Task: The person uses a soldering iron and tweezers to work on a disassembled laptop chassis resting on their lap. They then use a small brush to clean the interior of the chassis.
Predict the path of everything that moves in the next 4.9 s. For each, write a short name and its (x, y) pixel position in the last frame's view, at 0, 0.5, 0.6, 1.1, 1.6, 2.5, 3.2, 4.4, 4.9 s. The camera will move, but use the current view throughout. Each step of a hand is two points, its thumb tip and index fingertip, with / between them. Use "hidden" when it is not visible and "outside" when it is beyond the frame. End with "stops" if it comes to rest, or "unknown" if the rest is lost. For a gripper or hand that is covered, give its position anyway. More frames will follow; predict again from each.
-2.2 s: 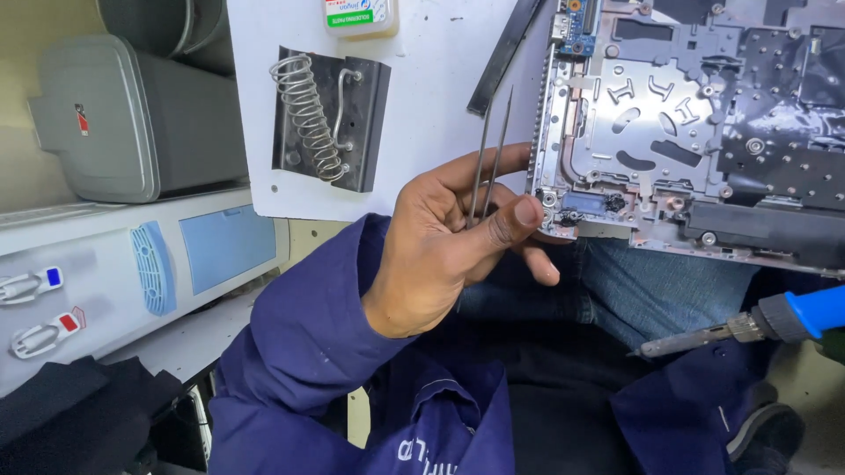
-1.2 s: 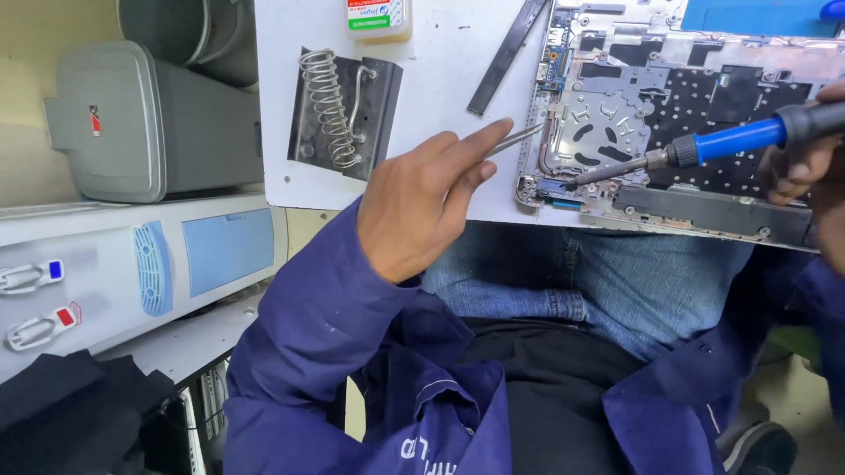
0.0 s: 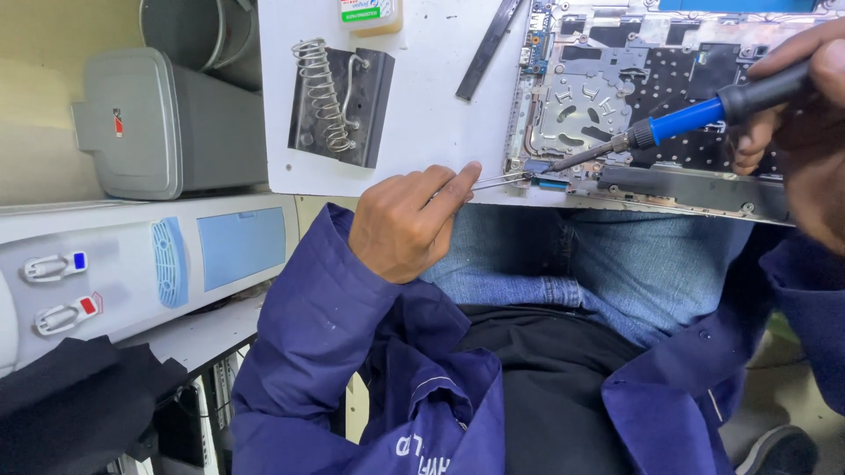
blue and black soldering iron: (720, 108) (695, 127) (696, 130) (702, 123) (699, 126) (632, 130) (599, 124) (571, 106) (584, 100)
metal tweezers: (483, 183) (488, 182) (488, 182) (492, 180) (498, 179) (500, 175) (500, 177) (489, 178) (488, 177)
left hand: (456, 186)/(476, 171) (457, 185)/(474, 177) (463, 185)/(475, 171) (455, 182)/(463, 187) (440, 193)/(464, 187) (447, 191)/(470, 179) (448, 192)/(468, 180) (447, 187)/(458, 189) (437, 191)/(461, 185)
right hand: (824, 57)/(765, 71) (793, 85)/(739, 85) (795, 89)/(741, 84) (806, 85)/(751, 85) (804, 89)/(749, 85) (629, 127)/(649, 95) (549, 157)/(571, 126) (535, 152)/(628, 141) (550, 150)/(575, 130)

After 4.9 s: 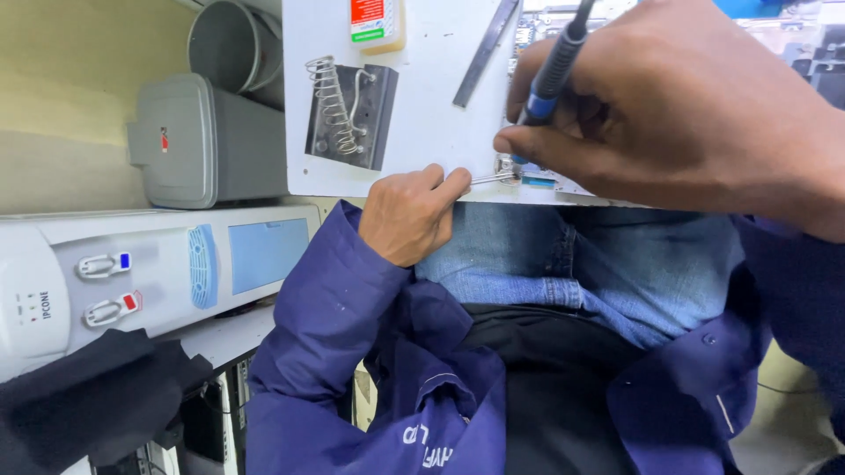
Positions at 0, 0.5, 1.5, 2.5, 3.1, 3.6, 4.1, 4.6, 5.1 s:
blue and black soldering iron: (541, 103) (584, 65) (559, 108) (543, 108) (540, 103) (538, 103) (535, 105) stops
metal tweezers: (481, 181) (486, 178) (501, 176) stops
left hand: (434, 193)/(455, 188) (437, 198)/(457, 188) (451, 193)/(459, 190) (454, 202)/(463, 188) (455, 207)/(464, 188) (459, 210)/(462, 194) (456, 203)/(460, 198) (454, 211)/(458, 201) (461, 214)/(459, 202)
right hand: (514, 147)/(537, 129) (541, 117)/(548, 96) (539, 125)/(542, 100) (521, 136)/(524, 112) (517, 136)/(520, 112) (512, 138)/(518, 116) (510, 140)/(518, 116) (506, 144)/(516, 122) (505, 149)/(516, 120)

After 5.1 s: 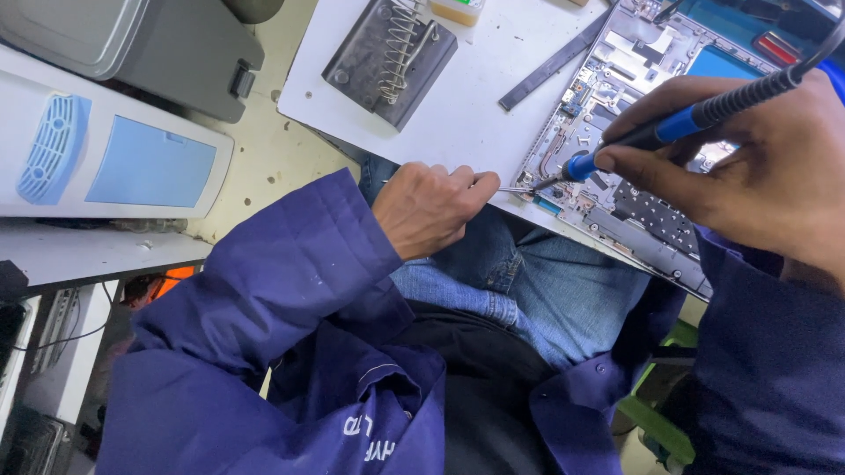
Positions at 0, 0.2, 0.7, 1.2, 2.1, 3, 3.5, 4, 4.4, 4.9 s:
left hand: (455, 208)/(468, 197) (452, 205)/(467, 197) (447, 195)/(466, 198) stops

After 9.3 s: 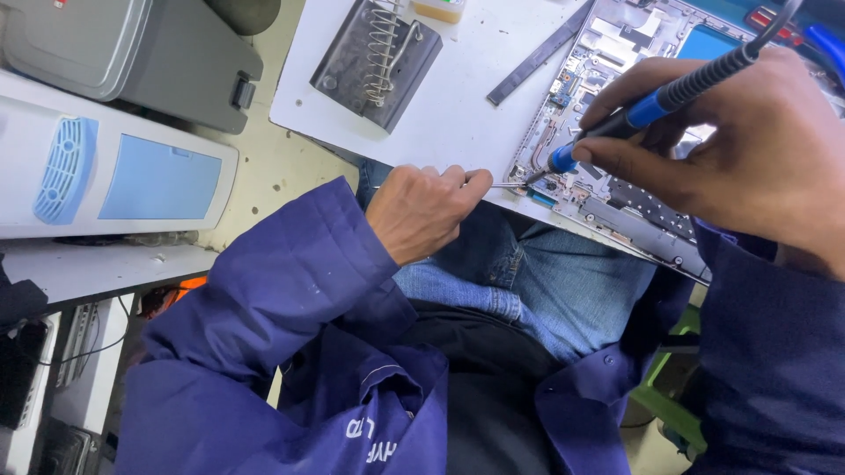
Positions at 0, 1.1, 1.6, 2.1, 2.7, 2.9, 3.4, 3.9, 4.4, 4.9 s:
blue and black soldering iron: (613, 127) (611, 132) (609, 132) (606, 132) (611, 130) (610, 131) (613, 127) (612, 127) (625, 119) (628, 112)
metal tweezers: (499, 185) (498, 186) (497, 184) (498, 185) (498, 186) (498, 186) (497, 184) (496, 184) (491, 187) (481, 186)
left hand: (438, 194)/(461, 192) (434, 193)/(459, 194) (431, 194)/(458, 195) (431, 193)/(458, 195) (430, 192)/(457, 195) (431, 192)/(458, 193) (428, 193)/(457, 192) (427, 189)/(456, 194) (437, 193)/(457, 190) (458, 188)/(447, 189)
right hand: (573, 155)/(592, 132) (597, 112)/(614, 109) (582, 141)/(608, 113) (582, 131)/(607, 112) (577, 146)/(615, 111) (574, 148)/(617, 116) (585, 141)/(608, 116) (589, 136)/(607, 119) (606, 111)/(628, 104) (624, 93)/(643, 92)

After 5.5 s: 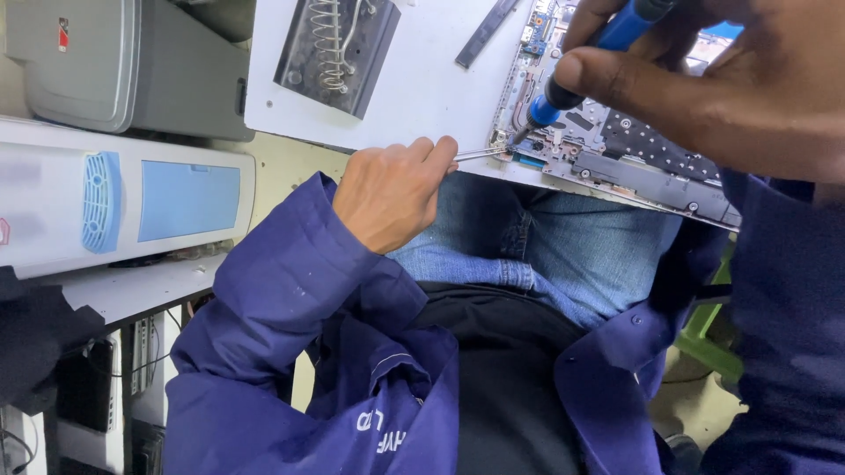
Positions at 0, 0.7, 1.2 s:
right hand: (556, 60)/(578, 51) (552, 64)/(575, 61) (535, 81)/(559, 68)

